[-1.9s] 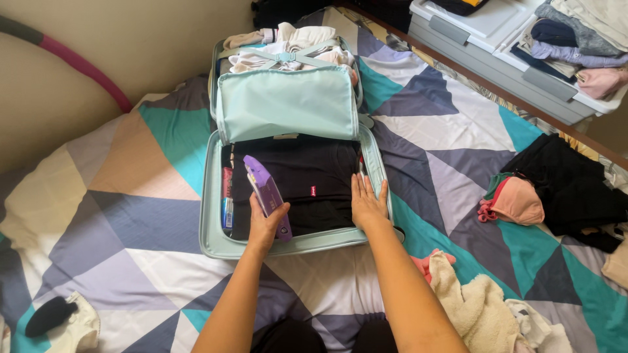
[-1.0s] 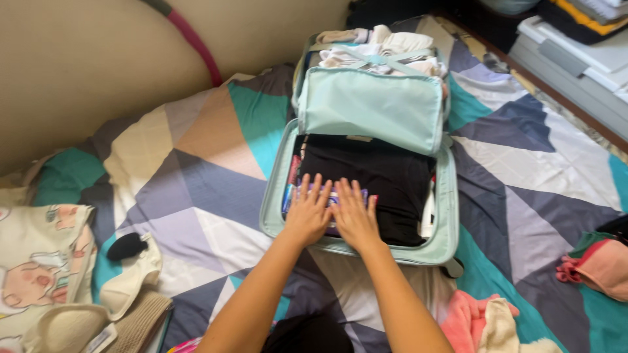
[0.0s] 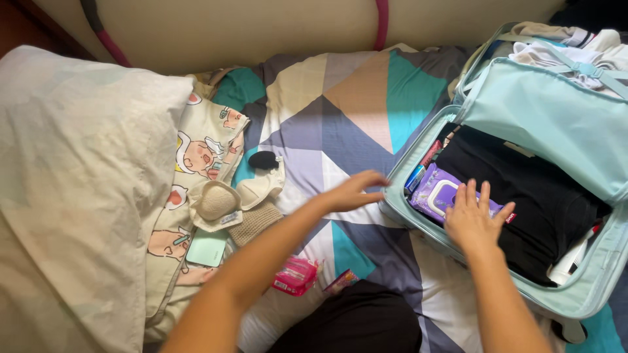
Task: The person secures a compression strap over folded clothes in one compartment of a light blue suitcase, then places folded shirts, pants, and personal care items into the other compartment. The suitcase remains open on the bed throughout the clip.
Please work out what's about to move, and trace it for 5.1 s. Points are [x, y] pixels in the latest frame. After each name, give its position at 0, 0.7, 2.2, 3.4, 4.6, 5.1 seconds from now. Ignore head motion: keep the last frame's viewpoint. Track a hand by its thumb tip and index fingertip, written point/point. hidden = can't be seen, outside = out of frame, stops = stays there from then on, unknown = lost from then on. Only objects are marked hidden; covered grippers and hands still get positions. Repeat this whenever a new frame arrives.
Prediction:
purple wet wipes pack: [449, 198] [470, 214] stops
pink sanitary pad pack: [294, 276] [319, 253] [498, 187] [539, 156] [523, 169] [532, 173]
Kleenex tissue pack: [341, 282] [369, 260] [514, 145] [482, 132] [487, 142] [486, 144]
left hand: [382, 197]/[387, 185] [316, 264]/[312, 240] [475, 148]/[479, 150] [488, 162]/[495, 136] [489, 195]/[467, 135] [485, 195]/[473, 143]
right hand: [447, 208]/[461, 181] [373, 256]/[375, 249] [490, 177]/[502, 163] [510, 155]/[533, 138] [498, 173]/[515, 152] [484, 173]/[512, 159]

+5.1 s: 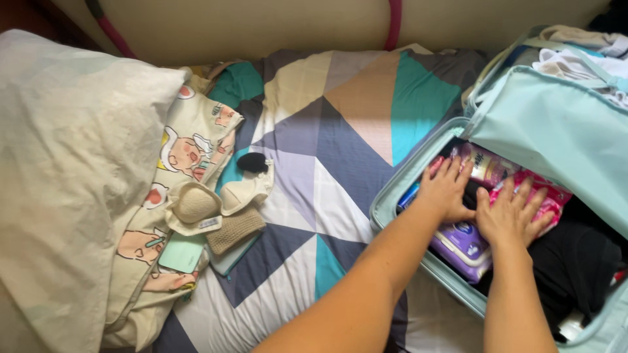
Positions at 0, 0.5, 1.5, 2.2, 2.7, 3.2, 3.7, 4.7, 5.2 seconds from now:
pink sanitary pad pack: [533, 199] [541, 209] stops
cream bra: [216, 201] [216, 201] [221, 203] [378, 209] [546, 217] [582, 247] outside outside outside
left hand: [480, 219]/[469, 163] [331, 213]/[330, 201] [250, 242]/[237, 208] [363, 188]/[363, 178] [291, 170]/[283, 154] [528, 193]/[546, 195] outside outside/[622, 330] outside/[625, 332]
right hand: [480, 195]/[512, 181] [446, 222]/[475, 197] [386, 235]/[407, 209] [378, 226]/[388, 182] [578, 220]/[551, 200] outside outside outside outside

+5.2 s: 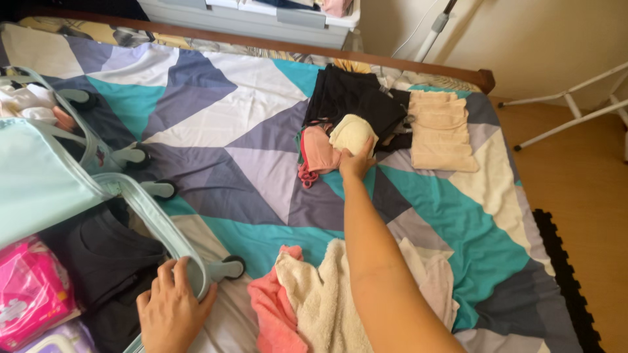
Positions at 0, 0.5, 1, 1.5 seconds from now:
pink and green bikini bundle: [317, 152] [312, 146] [299, 123] [90, 162]
left hand: [212, 283]/[183, 257] [208, 281]/[181, 256] [209, 283]/[181, 254] [197, 302]/[168, 275]
right hand: [347, 149]/[378, 133] [292, 175]/[307, 136] [313, 135]/[319, 109] [145, 184]/[148, 127]

